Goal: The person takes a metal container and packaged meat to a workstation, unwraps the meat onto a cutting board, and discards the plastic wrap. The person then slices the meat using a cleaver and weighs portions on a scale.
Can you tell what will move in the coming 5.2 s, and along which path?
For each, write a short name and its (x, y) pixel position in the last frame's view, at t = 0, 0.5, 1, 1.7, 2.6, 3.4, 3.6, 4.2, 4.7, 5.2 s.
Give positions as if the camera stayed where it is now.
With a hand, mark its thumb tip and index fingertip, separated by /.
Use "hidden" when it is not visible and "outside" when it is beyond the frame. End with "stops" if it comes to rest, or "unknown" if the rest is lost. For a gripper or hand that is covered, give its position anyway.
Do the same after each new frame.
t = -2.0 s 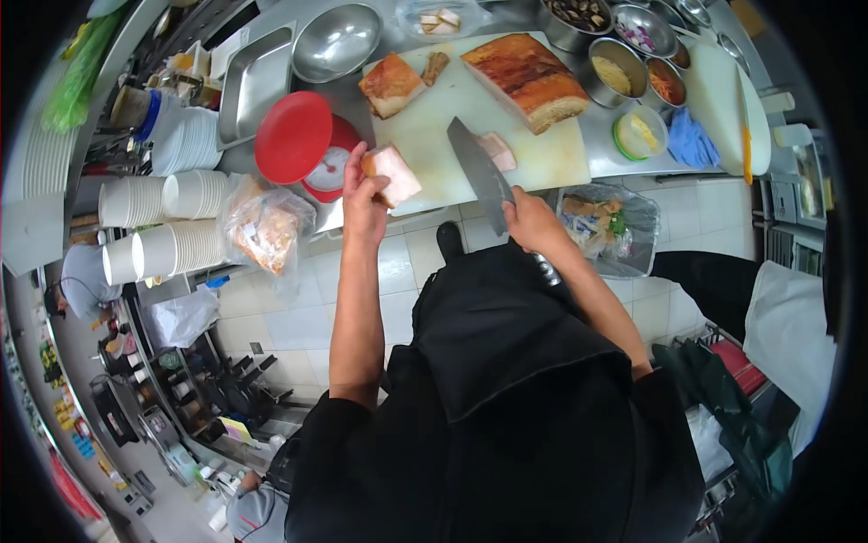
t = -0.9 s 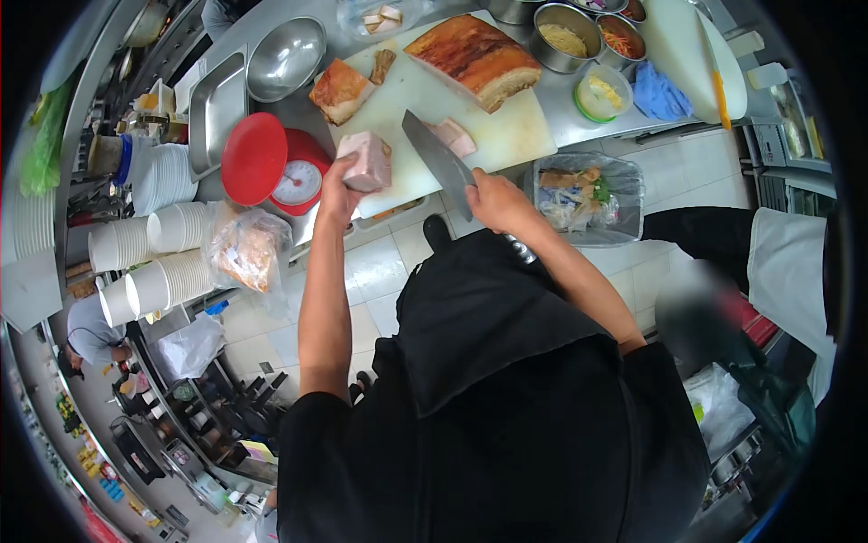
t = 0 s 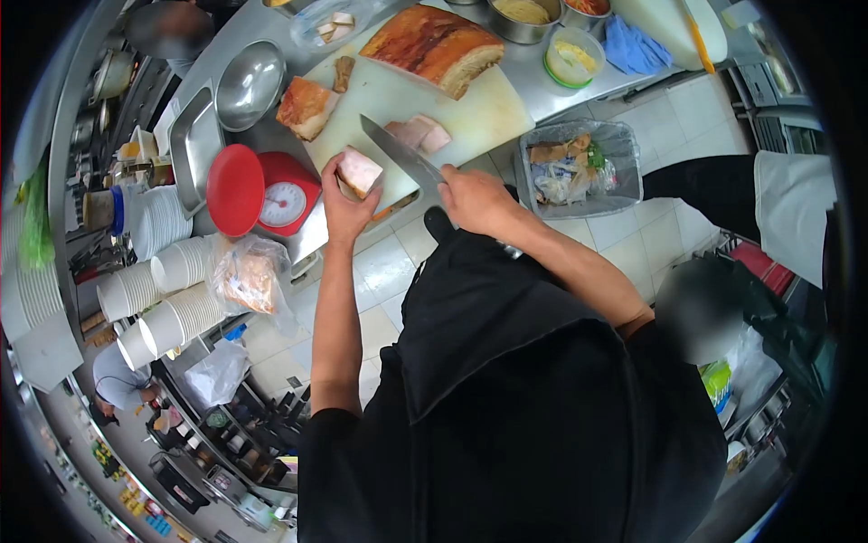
steel cleaver: (407, 160) (401, 174) (406, 157) (393, 141) (383, 148) stops
small block of pork belly: (358, 171) (382, 189) (369, 169) (373, 168) (318, 174) (233, 193) (232, 196) (228, 194) (199, 140) (206, 109)
left hand: (378, 184)/(340, 151) (397, 199)/(357, 169) (381, 183)/(354, 153) (382, 182)/(363, 154) (306, 184)/(289, 152) (236, 178)/(208, 184) (231, 182)/(202, 187) (223, 185)/(200, 181) (200, 130)/(192, 126) (199, 120)/(194, 106)
right hand: (444, 185)/(449, 175) (447, 203)/(444, 190) (456, 197)/(452, 182) (435, 185)/(434, 178) (418, 171)/(421, 160) (411, 169)/(420, 155) (411, 170)/(421, 158) (410, 170)/(419, 158) (408, 180)/(419, 170) (407, 182)/(417, 172)

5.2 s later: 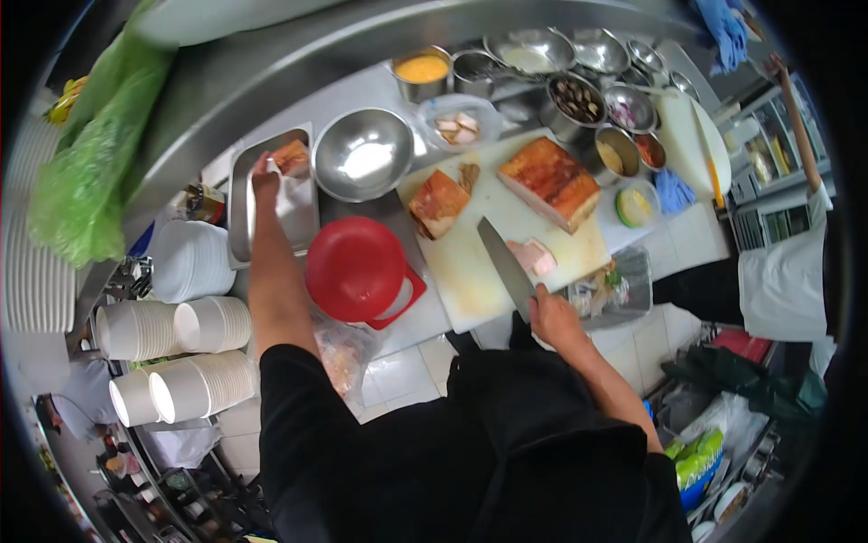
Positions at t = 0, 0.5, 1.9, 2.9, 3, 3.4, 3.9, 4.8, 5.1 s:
steel cleaver: (507, 267) (564, 237) (602, 288) (594, 291) (586, 290) (521, 292) (502, 292) (524, 319) (542, 297)
pale fatty pork slice: (541, 257) (541, 257) (540, 252) (508, 264) (492, 270) (474, 291) (474, 292) (467, 283) (449, 278)
left hand: (270, 165)/(268, 147) (467, 250)/(454, 227) (540, 259)/(538, 248) (508, 260)/(502, 252) (490, 266)/(481, 255) (473, 308)/(456, 307) (473, 308)/(455, 298) (488, 281)/(454, 272) (467, 271)/(453, 258)
right hand: (532, 300)/(540, 292) (591, 274)/(596, 270) (623, 311)/(624, 310) (614, 314)/(616, 314) (609, 314)/(611, 313) (558, 319)/(562, 314) (545, 323)/(548, 318) (547, 324)/(542, 329) (576, 313)/(579, 319)

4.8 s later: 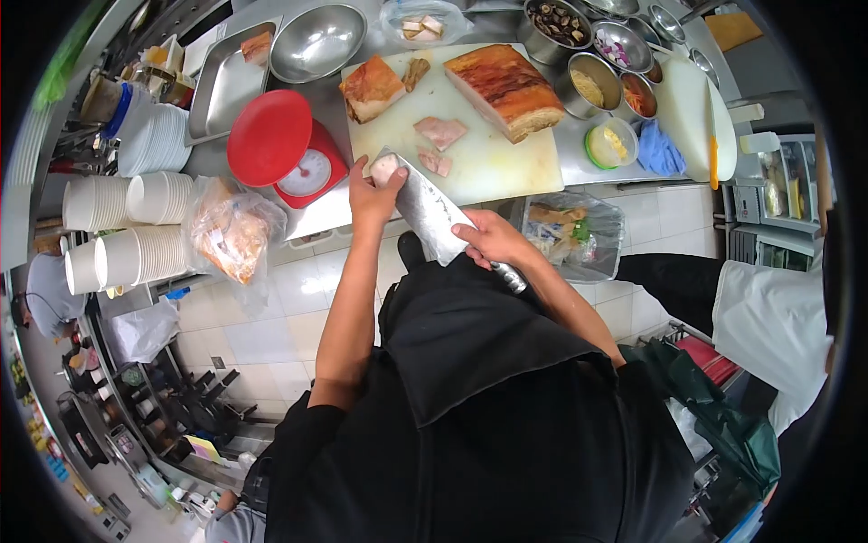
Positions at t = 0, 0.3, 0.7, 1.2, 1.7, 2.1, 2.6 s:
steel cleaver: (430, 214) (449, 189) (516, 198) (517, 196) (521, 198) (512, 197) (492, 197)
pale fatty pork slice: (384, 170) (366, 161) (402, 131) (415, 26) hidden hidden hidden
left hand: (403, 169)/(374, 157) (381, 155)/(375, 143) (405, 118)/(403, 108) outside/(411, 3) (438, 162)/(418, 137) (449, 163)/(437, 119) (433, 88)/(423, 68)
right hand: (455, 226)/(451, 232) (487, 217)/(493, 227) (538, 234)/(545, 235) (534, 238)/(540, 241) (541, 230)/(547, 232) (533, 228)/(532, 236) (513, 223)/(507, 227)

